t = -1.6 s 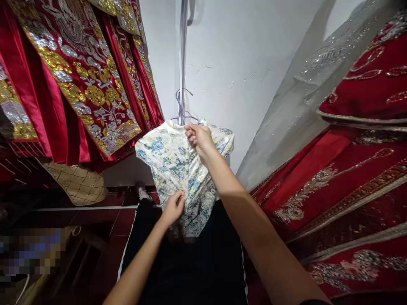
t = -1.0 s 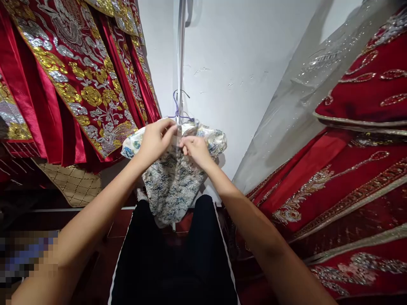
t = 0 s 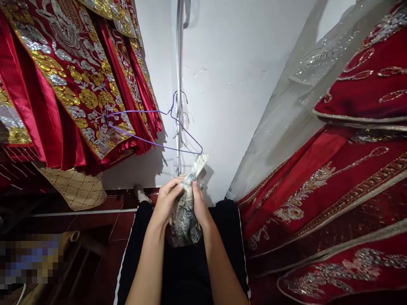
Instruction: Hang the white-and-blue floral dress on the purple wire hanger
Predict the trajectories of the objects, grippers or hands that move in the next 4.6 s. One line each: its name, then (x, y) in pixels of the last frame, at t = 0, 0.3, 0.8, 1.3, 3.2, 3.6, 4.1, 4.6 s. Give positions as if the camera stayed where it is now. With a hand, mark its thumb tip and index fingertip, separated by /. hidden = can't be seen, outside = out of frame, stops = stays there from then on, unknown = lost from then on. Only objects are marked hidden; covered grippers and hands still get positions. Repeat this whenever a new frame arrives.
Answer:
white-and-blue floral dress: (184, 208) (182, 222) (172, 190) (176, 186) (181, 176) (180, 161) (178, 188) (180, 203)
purple wire hanger: (162, 129) (162, 129) (162, 129) (162, 129) (173, 120) (176, 102) (141, 149) (155, 139)
left hand: (179, 183)/(182, 182) (180, 189)/(187, 191) (152, 178)/(143, 185) (145, 148)/(149, 144) (140, 137)/(141, 140) (132, 119)/(134, 110) (146, 140)/(147, 147) (170, 141)/(167, 138)
right hand: (194, 182)/(184, 183) (182, 201)/(180, 197) (186, 149)/(183, 147) (197, 155)/(197, 158) unknown

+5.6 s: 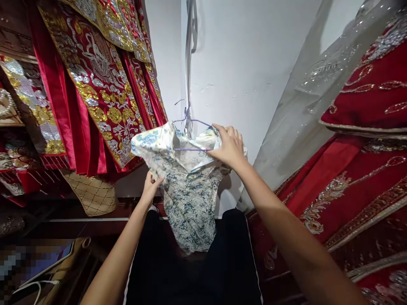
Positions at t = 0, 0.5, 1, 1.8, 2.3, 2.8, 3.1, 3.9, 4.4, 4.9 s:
purple wire hanger: (189, 131) (195, 139) stops
left hand: (166, 178)/(161, 169) (172, 199)/(173, 193) (171, 199)/(173, 193) (195, 206)/(195, 202) (195, 208)/(196, 208) (192, 207)/(194, 214) (192, 206)/(194, 213) (199, 208)/(200, 214) (197, 207)/(196, 215) (204, 214)/(201, 223)
right hand: (208, 150)/(213, 127) (206, 182)/(205, 180) (192, 198)/(191, 208) (198, 207)/(195, 214) (197, 206)/(192, 213) (190, 203)/(184, 209) (191, 200)/(185, 207) (202, 185)/(198, 190) (201, 166)/(199, 169) (204, 144)/(203, 145)

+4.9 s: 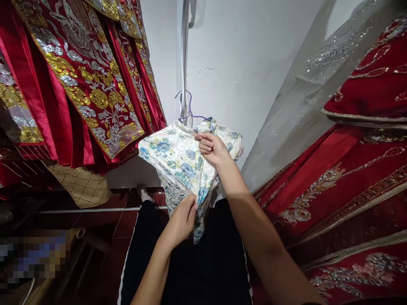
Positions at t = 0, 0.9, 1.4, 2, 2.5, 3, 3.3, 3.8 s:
white-and-blue floral dress: (189, 172) (185, 174) (189, 173) (191, 181) (187, 220) (192, 210) (190, 189) (190, 194)
left hand: (198, 205)/(195, 213) (196, 135)/(197, 136) (184, 123)/(184, 132) (161, 181)/(162, 180) (185, 182)/(186, 185) (186, 189)/(191, 197) (180, 189)/(171, 200) (184, 206)/(181, 190)
right hand: (201, 133)/(199, 134) (200, 141)/(195, 148) (194, 157)/(192, 163) (198, 191)/(196, 199) (186, 194)/(181, 194) (197, 179)/(192, 177) (199, 139)/(195, 137) (194, 154)/(190, 155)

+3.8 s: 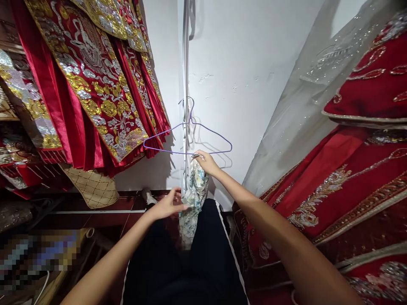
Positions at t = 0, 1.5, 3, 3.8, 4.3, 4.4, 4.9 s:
white-and-blue floral dress: (193, 197) (175, 186) (195, 168) (161, 213) (175, 176) (177, 171) (188, 174)
purple wire hanger: (189, 138) (197, 137) (199, 110) (168, 152) (167, 130) (179, 115) (180, 133)
left hand: (186, 208)/(184, 192) (168, 137)/(172, 130) (166, 125)/(166, 117) (162, 163)/(165, 168) (142, 131)/(142, 124) (153, 143)/(154, 134) (188, 189)/(188, 194)
right hand: (197, 157)/(193, 158) (199, 172)/(199, 161) (240, 116)/(231, 127) (199, 183)/(200, 156) (200, 137)/(197, 119) (207, 132)/(208, 113) (213, 153)/(219, 132)

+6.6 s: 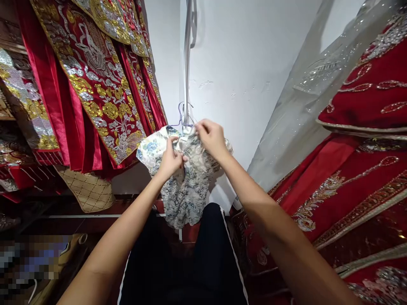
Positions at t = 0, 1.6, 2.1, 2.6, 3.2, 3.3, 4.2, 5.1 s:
white-and-blue floral dress: (184, 176) (187, 213) (204, 240) (197, 229) (171, 214) (170, 208) (179, 206) (182, 184)
purple wire hanger: (181, 124) (181, 124) (181, 124) (181, 124) (181, 124) (181, 124) (181, 124) (185, 139)
left hand: (183, 156)/(179, 142) (183, 199)/(190, 197) (175, 196)/(181, 183) (176, 208)/(175, 210) (173, 181)/(171, 180) (165, 189)/(161, 189) (138, 210)/(139, 207) (150, 164)/(148, 160)

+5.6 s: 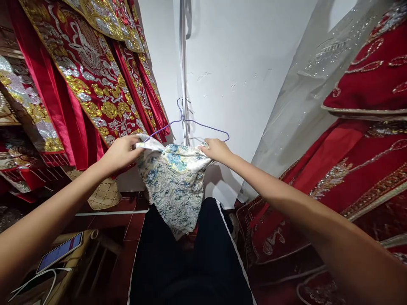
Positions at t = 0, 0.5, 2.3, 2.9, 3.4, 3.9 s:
white-and-blue floral dress: (176, 182) (185, 179) (184, 177) (179, 189) (170, 227) (182, 166)
purple wire hanger: (184, 133) (185, 126) (181, 120) (152, 141) (190, 153) (196, 117)
left hand: (145, 149)/(144, 150) (157, 134)/(160, 131) (148, 136)/(143, 144) (158, 136)/(157, 143) (210, 152)/(212, 146) unknown
right hand: (200, 148)/(204, 149) (224, 143)/(222, 127) (228, 130)/(213, 140) (199, 138)/(186, 142) unknown

